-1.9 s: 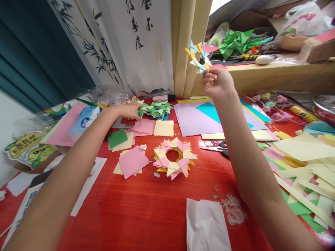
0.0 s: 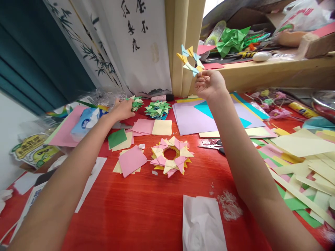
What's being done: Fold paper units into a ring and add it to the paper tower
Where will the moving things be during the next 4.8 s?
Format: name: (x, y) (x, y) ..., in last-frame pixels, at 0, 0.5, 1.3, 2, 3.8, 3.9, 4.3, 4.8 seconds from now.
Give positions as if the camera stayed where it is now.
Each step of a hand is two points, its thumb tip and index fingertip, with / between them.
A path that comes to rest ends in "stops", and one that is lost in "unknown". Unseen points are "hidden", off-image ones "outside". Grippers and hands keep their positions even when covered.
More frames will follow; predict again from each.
blue and yellow paper ring: (191, 60) (189, 61) (191, 61) (191, 61) (155, 94) (156, 99) stops
green paper ring: (136, 104) (154, 93) (159, 98) (161, 97) (158, 107) stops
left hand: (135, 113)/(134, 104) (152, 105)/(150, 94) (156, 109)/(156, 96) (157, 106)/(158, 96) (147, 96)/(146, 94) (147, 98)/(147, 96) (172, 154)/(182, 140) (171, 172)/(185, 152)
right hand: (201, 73)/(208, 72) (199, 72)/(207, 73) (200, 73)/(206, 73) (199, 72)/(207, 72) (168, 94)/(170, 94) (171, 93)/(173, 91) (183, 82)/(187, 80) (189, 76)/(191, 71)

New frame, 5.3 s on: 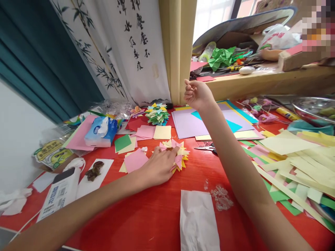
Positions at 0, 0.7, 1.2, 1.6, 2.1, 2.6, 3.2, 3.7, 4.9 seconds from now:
pink and yellow paper ring stack: (173, 154) (162, 107) (160, 105) stops
left hand: (173, 166)/(180, 149) (160, 120)/(163, 101) (160, 112)/(162, 98) (157, 110)/(160, 97) (155, 110)/(160, 100) (161, 114)/(161, 100) (154, 115)/(160, 102) (154, 113)/(159, 98) (154, 111)/(160, 99)
right hand: (186, 83)/(187, 80) (191, 79)/(194, 78) (194, 83)/(194, 77) (193, 82)/(194, 78) (194, 79)/(196, 78) (194, 79)/(196, 77) (194, 79)/(197, 76) stops

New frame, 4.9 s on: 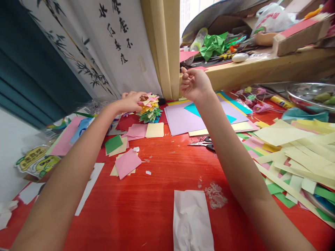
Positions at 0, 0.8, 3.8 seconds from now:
left hand: (144, 109)/(149, 96) (143, 105)/(142, 103) (129, 100)/(142, 101)
right hand: (184, 72)/(188, 67) (185, 73)/(188, 67) (167, 93)/(158, 95)

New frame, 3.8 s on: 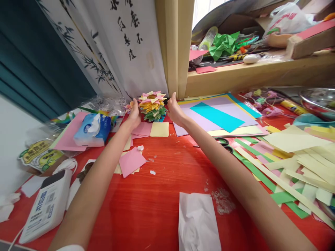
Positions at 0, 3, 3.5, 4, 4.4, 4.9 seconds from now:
left hand: (135, 97)/(148, 99) (157, 114)/(146, 101) (154, 114)/(146, 105) (153, 114)/(145, 103) (152, 111)/(147, 103) (148, 111)/(143, 103)

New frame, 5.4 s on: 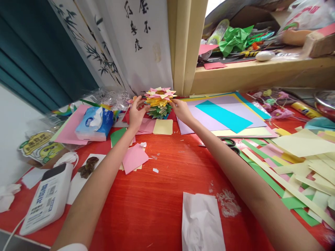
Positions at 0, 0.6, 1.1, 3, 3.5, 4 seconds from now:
pink and yellow paper ring stack: (160, 97) (161, 98) (164, 99) (173, 87) (176, 85) (175, 85)
left hand: (151, 106)/(143, 96) (144, 99)/(147, 103) unknown
right hand: (171, 101)/(167, 105) (175, 97)/(170, 103) (174, 92)/(171, 99) (185, 89)/(183, 91) stops

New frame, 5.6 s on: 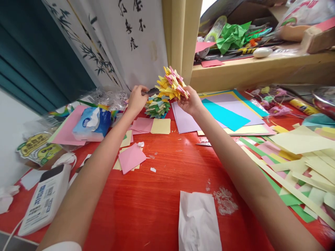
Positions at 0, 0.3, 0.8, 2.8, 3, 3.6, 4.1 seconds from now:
pink and yellow paper ring stack: (172, 84) (172, 85) (172, 84) (158, 97) stops
left hand: (148, 98)/(150, 93) (155, 110)/(160, 101) (156, 110)/(158, 104) (143, 97)/(145, 96) (146, 99)/(146, 96) (159, 111)/(145, 92) (158, 111)/(146, 93)
right hand: (183, 87)/(180, 89) (183, 87)/(180, 91) (183, 87)/(180, 90) (170, 86)/(169, 93) (169, 87)/(167, 95) (165, 88)/(161, 99) (165, 94)/(159, 101)

